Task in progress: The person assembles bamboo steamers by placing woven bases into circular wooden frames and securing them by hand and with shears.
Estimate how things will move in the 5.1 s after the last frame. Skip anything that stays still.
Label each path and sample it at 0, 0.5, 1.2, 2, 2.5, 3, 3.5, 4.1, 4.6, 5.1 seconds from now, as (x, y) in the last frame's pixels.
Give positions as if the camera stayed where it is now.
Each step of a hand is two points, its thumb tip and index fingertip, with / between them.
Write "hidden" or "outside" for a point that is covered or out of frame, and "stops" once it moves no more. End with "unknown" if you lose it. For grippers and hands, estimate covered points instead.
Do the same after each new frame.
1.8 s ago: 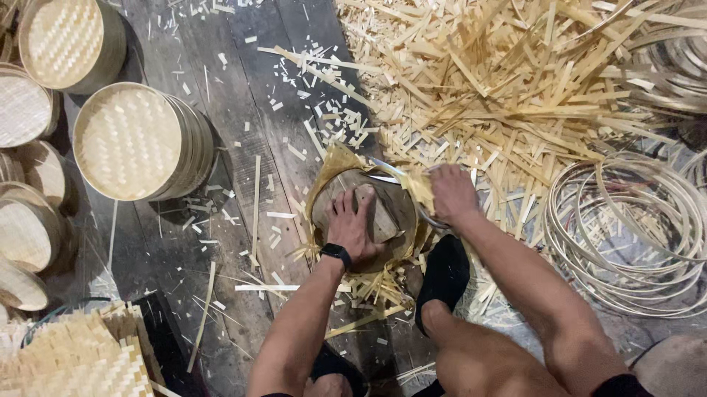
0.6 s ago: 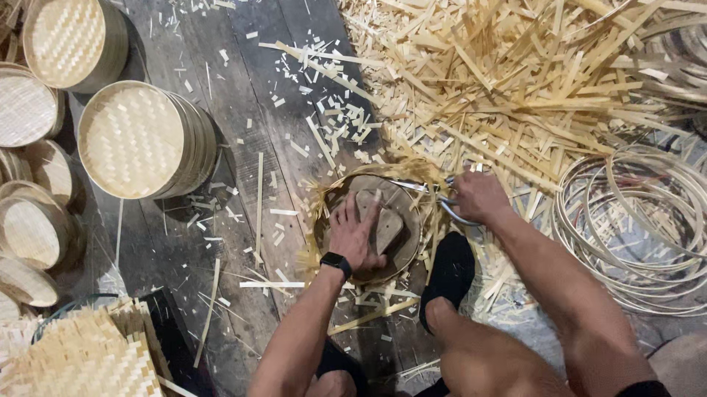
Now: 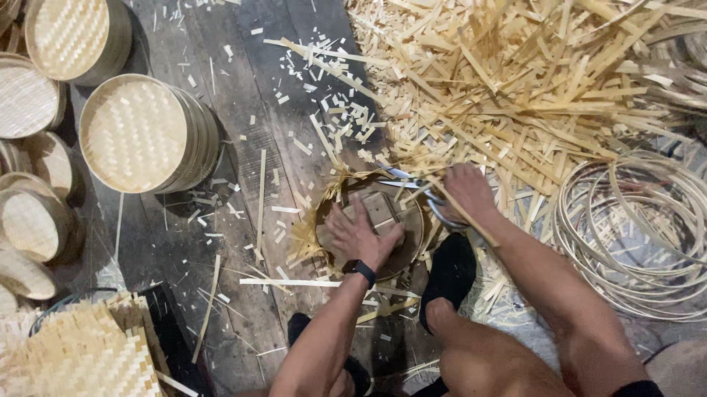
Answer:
metal shears: (425, 189) (420, 190) (419, 190) (404, 187) (406, 192) (408, 198) (406, 191) (396, 187) (509, 105) (456, 174)
round wooden mold with block handle: (370, 226) (370, 228) (360, 230) (363, 232) (362, 233) (361, 232) (362, 234) (361, 237) (363, 236) (368, 240)
left hand: (403, 227)/(353, 194) (399, 248)/(373, 196) (381, 262)/(377, 208) (392, 251)/(366, 198) (383, 264)/(376, 208) (390, 249)/(337, 202) (383, 264)/(357, 200) (372, 273)/(370, 204) (380, 233)/(364, 193) (377, 187)/(370, 186)
right hand: (437, 195)/(454, 184) (430, 189)/(446, 185) (433, 196)/(446, 190) (419, 192)/(437, 183) (418, 198)/(438, 191) (424, 208)/(451, 206) (423, 193)/(428, 194) (417, 186)/(422, 180) (495, 116)/(500, 128) (406, 222)/(412, 223)

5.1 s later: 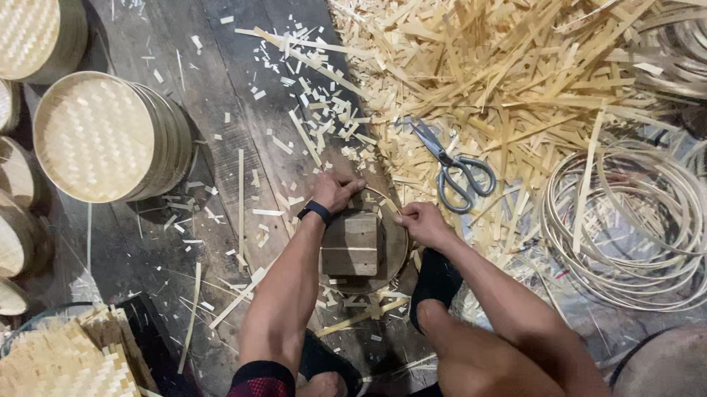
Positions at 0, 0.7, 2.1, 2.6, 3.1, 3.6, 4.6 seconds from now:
round wooden mold with block handle: (356, 239) (350, 233) (347, 202) (358, 190) (419, 202) (437, 213) (351, 184)
round woven bamboo tray: (356, 239) (350, 235) (319, 213) (333, 192) (318, 231) (188, 15) (188, 15)
square woven bamboo mat: (69, 366) (69, 366) (69, 366) (69, 366) (69, 366) (69, 366) outside
left hand: (363, 184)/(356, 183) (300, 216)/(296, 217) (307, 234)/(303, 216) (315, 221)/(307, 197) (283, 251)/(278, 243) (293, 170)/(296, 173) (149, 337)/(82, 359)
right hand: (393, 219)/(399, 220) (396, 223)/(403, 223) (349, 250)/(381, 159) (345, 229)/(386, 155) (448, 219)/(434, 185) (476, 223)/(457, 198) (405, 220)/(404, 221)

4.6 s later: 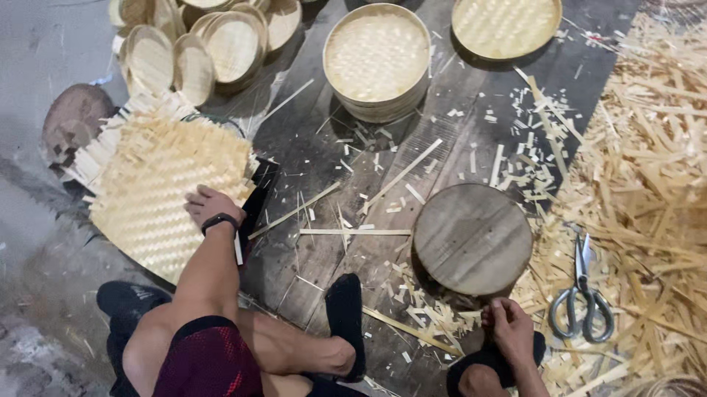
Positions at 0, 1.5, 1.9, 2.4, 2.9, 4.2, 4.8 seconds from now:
square woven bamboo mat: (168, 198) (477, 248) (473, 246) (476, 245) (473, 240) (504, 237) (504, 237)
thin bamboo hoop: hidden hidden hidden hidden outside (545, 365) (556, 289)
left hand: (245, 208)/(200, 181) (435, 237)/(422, 224) (415, 230)/(404, 229) (419, 232)/(402, 233) (422, 225)/(396, 196) (554, 229)/(521, 278) (489, 179)/(505, 204)
right hand: (496, 303)/(491, 303) (515, 276)/(516, 273) (521, 273)/(528, 269) (628, 344)/(656, 347) outside (540, 276)/(575, 282) (649, 248)/(657, 235)

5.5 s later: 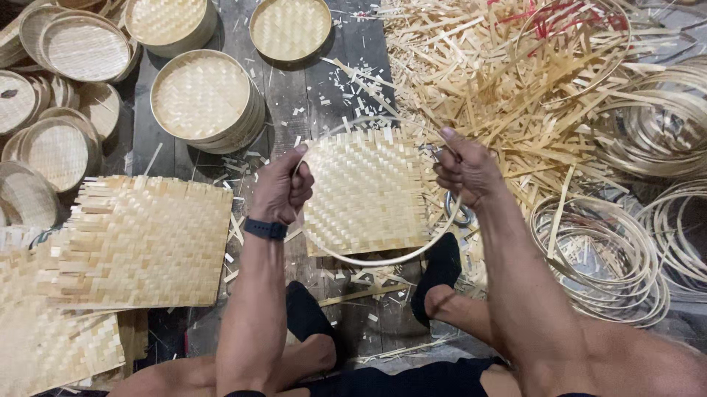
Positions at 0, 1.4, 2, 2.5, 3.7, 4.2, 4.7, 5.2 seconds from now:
thin bamboo hoop: (376, 191) (359, 204) (360, 203) (360, 204) (365, 202) (364, 206) stops
left hand: (299, 148)/(301, 171) (307, 206)/(303, 200) (311, 211)/(306, 207) (311, 212)/(305, 209) (352, 161)/(350, 154) (350, 161)/(349, 161) (352, 163)/(349, 168) (354, 160)/(344, 176)
right hand: (445, 127)/(451, 158) (405, 193)/(409, 181) (405, 192)/(408, 188) (406, 192)/(410, 186) (344, 258)/(342, 220) (341, 251)/(339, 224) (362, 163)/(361, 158) (379, 158)/(387, 166)

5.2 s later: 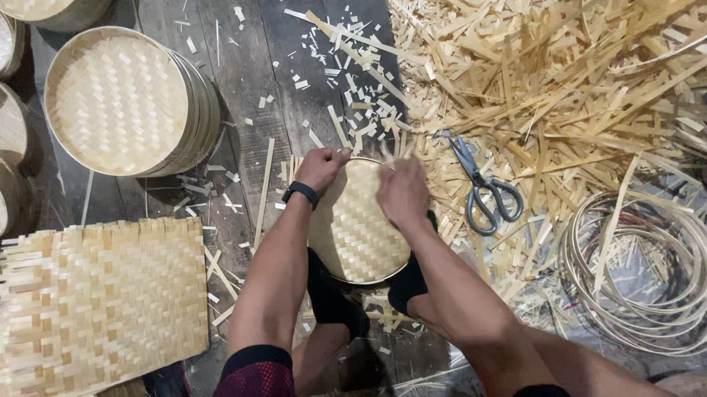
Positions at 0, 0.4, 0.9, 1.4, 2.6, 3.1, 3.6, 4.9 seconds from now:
metal shears: (479, 183) (479, 183) (479, 183) (479, 183) (479, 183) (479, 183) (459, 190) (423, 209)
round wooden mold with block handle: hidden hidden hidden hidden hidden (360, 217) (353, 219) (364, 236)
square woven bamboo mat: (362, 219) (359, 221) (361, 223) (352, 208) (349, 223) (357, 213) (350, 215) (364, 238)
thin bamboo hoop: (362, 221) (359, 222) (361, 224) (352, 209) (349, 223) (359, 223) (351, 224) (364, 238)
left hand: (349, 152)/(337, 171) (335, 160)/(327, 173) (320, 168)/(318, 177) (292, 170)/(297, 185) (280, 209)/(287, 222) (273, 212)/(283, 206) (385, 226)/(321, 194) (383, 261)/(365, 201)
right hand: (385, 159)/(394, 163) (386, 158)/(391, 176) (390, 165)/(394, 179) (531, 174)/(543, 179) (398, 219)/(404, 216) (426, 212)/(414, 211) (461, 225)/(478, 202) (430, 218)/(448, 206)

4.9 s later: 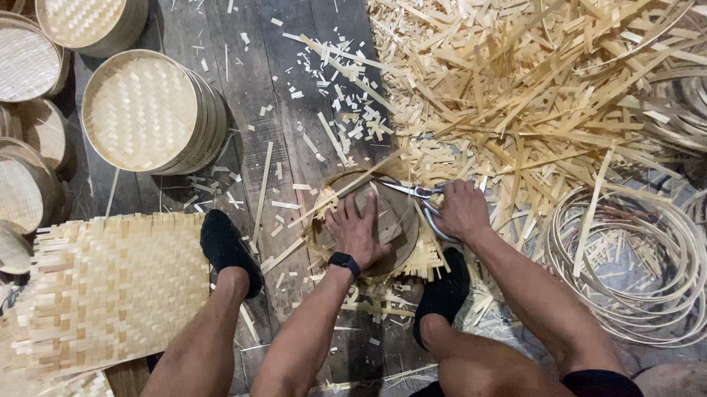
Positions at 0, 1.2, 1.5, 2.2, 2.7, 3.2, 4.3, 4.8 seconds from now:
metal shears: (421, 195) (432, 202) (425, 204) (442, 210) (443, 216) (434, 208) (424, 211) (416, 206)
round wooden mold with block handle: (368, 224) (368, 230) (367, 230) (362, 231) (363, 236) (361, 237) (361, 240) (355, 238)
square woven bamboo mat: (368, 226) (365, 230) (365, 230) (359, 231) (360, 236) (359, 237) (360, 238) (355, 236)
thin bamboo hoop: (368, 226) (368, 231) (367, 231) (361, 231) (362, 237) (361, 238) (361, 240) (355, 238)
left hand: (387, 249)/(368, 191) (386, 253)/(352, 196) (383, 257)/(360, 198) (393, 245)/(362, 195) (387, 263)/(378, 202) (397, 239)/(349, 198) (388, 274)/(377, 210) (392, 239)/(332, 207)
right hand: (432, 209)/(451, 197) (443, 214)/(456, 209) (425, 204)/(441, 198) (441, 209)/(457, 204) (445, 213)/(455, 207) (450, 206)/(456, 200) (419, 216)/(437, 199) (426, 206)/(437, 197)

